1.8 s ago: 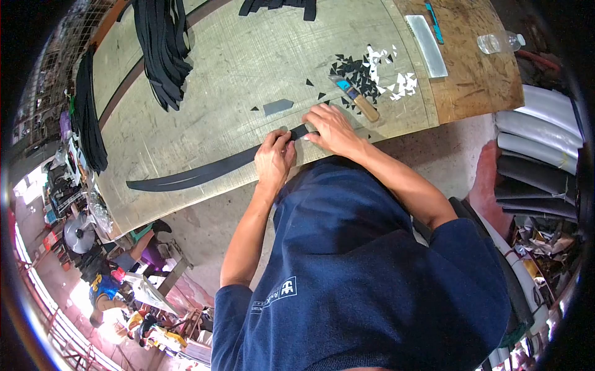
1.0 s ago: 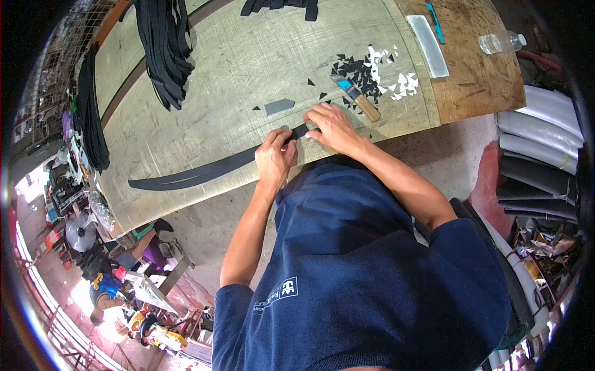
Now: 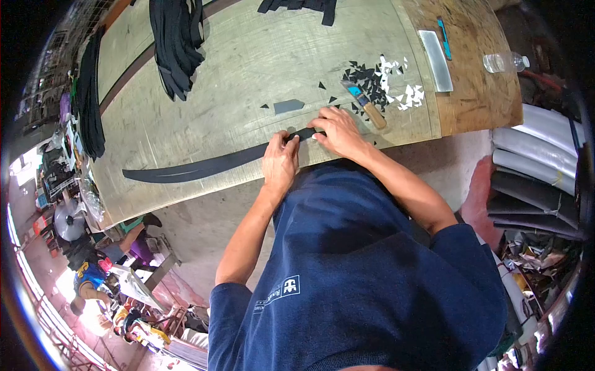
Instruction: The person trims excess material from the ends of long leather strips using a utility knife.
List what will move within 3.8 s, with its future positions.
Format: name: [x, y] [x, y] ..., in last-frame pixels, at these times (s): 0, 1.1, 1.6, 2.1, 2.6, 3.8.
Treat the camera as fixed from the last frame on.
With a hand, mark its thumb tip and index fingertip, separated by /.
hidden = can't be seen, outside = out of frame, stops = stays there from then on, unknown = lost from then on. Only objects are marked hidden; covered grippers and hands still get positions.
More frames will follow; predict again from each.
small gray pointed template: [288, 107] [300, 135] stops

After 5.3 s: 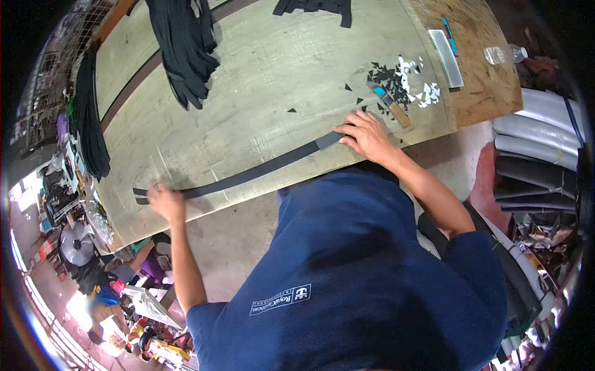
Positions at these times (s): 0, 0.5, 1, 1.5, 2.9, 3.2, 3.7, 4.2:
pair of long black leather strips: [244, 177] [255, 173] [261, 172] [260, 173] [259, 168] stops
left hand: [171, 193]/[160, 177] [327, 150]/[327, 136] stops

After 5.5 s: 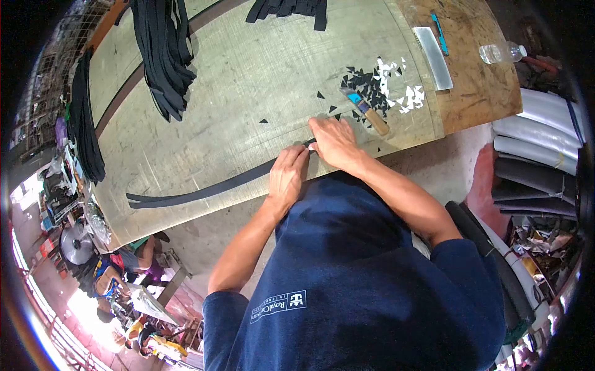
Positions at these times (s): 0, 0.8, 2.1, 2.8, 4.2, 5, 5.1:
pair of long black leather strips: [227, 185] [223, 185] [220, 181] [224, 181] [224, 184] [139, 201] [139, 200]
wooden-handled knife with blue tape: [365, 109] [365, 105] [320, 148] [326, 147] [336, 143] [321, 159] [320, 159]
right hand: [312, 144]/[316, 126] [372, 117]/[370, 104] [324, 161]/[313, 142] [335, 159]/[321, 143] [347, 164]/[340, 140] [315, 187]/[326, 161] [316, 185]/[325, 161]

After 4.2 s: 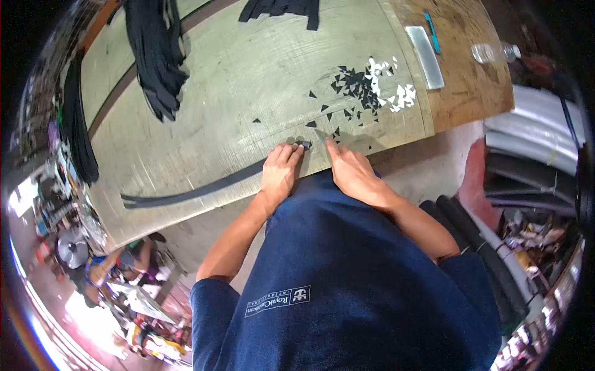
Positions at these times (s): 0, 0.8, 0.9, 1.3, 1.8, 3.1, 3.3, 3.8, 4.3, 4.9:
pair of long black leather strips: [219, 184] [136, 203] [136, 202] [138, 201] [139, 200] [209, 199] [205, 201] [203, 201] [187, 214] [142, 242]
small gray pointed template: [302, 146] [300, 145] [300, 145] [301, 145] [301, 146] [294, 143] [281, 122] [278, 113] stops
wooden-handled knife with blue tape: [328, 142] [313, 158] [312, 158] [311, 155] [310, 155] [338, 128] stops
left hand: [296, 162]/[301, 146] [289, 159]/[304, 146] [290, 159]/[304, 146] [292, 161]/[304, 146] [292, 158]/[305, 144] [296, 159]/[303, 147] [283, 136]/[284, 118] [291, 164]/[287, 150] [280, 178]/[280, 179] [186, 244]/[209, 229]
right hand: [339, 162]/[332, 139] [308, 185]/[319, 159] [309, 183]/[317, 159] [306, 173]/[312, 160] [305, 175]/[316, 159] [339, 144]/[344, 126] [343, 136]/[344, 119] [296, 154]/[295, 144] [292, 172]/[290, 164] [143, 239]/[157, 243]

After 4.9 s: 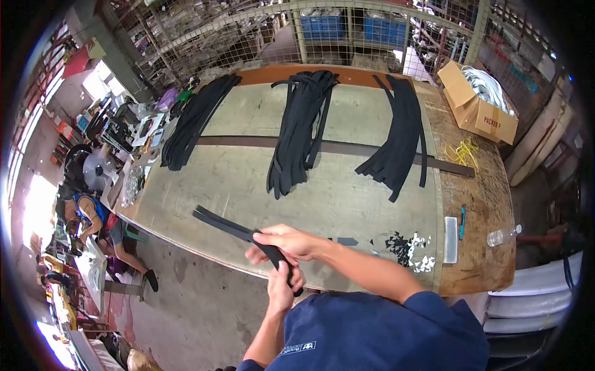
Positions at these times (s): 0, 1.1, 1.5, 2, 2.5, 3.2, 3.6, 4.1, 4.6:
pair of long black leather strips: [247, 236] [235, 116] [272, 75] [298, 118] hidden hidden hidden hidden hidden
pair of long black leather strips: hidden hidden hidden hidden hidden [407, 164] [390, 174] [336, 224] [275, 241]
left hand: [278, 260]/[295, 264] [255, 210]/[270, 212] [262, 107]/[272, 106] [282, 163]/[287, 167] [294, 219]/[295, 220] [297, 245]/[296, 243] [334, 212]/[340, 217] [266, 256]/[269, 253] [178, 224]/[180, 219]
right hand: [254, 234]/[251, 246] [249, 61]/[244, 67] [279, 15]/[274, 18] [306, 114]/[310, 118] [405, 170]/[411, 174] [404, 172]/[411, 173] [372, 193]/[370, 196] [373, 196]/[369, 195] [385, 227]/[378, 226]

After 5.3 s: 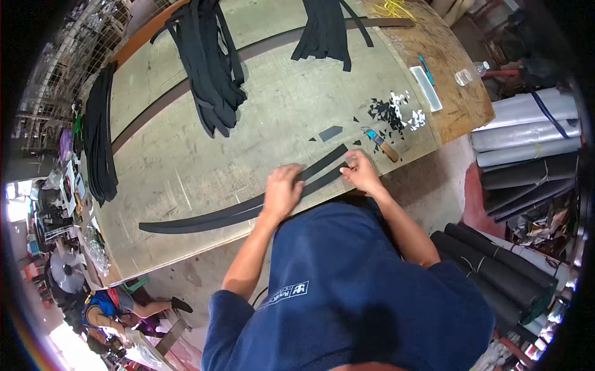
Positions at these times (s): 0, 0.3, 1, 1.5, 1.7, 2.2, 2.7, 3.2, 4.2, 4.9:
pair of long black leather strips: [245, 211] [248, 210] [261, 206] [265, 207] [265, 206] [272, 200] [279, 194] [283, 191] [281, 195] [280, 200]
left hand: [300, 184]/[300, 168] [318, 185]/[318, 170] [323, 192]/[326, 180] [330, 193]/[329, 179] [330, 194]/[331, 183] [335, 176]/[339, 160] [338, 178]/[346, 161] [340, 175]/[347, 162] stops
right hand: [339, 171]/[346, 159] [343, 164]/[341, 149] [350, 158]/[345, 156] [351, 167]/[347, 160] [355, 173]/[351, 165] [357, 160]/[357, 153] [360, 159]/[359, 154] [360, 157]/[359, 156] [357, 163]/[354, 154] [347, 136]/[344, 126]

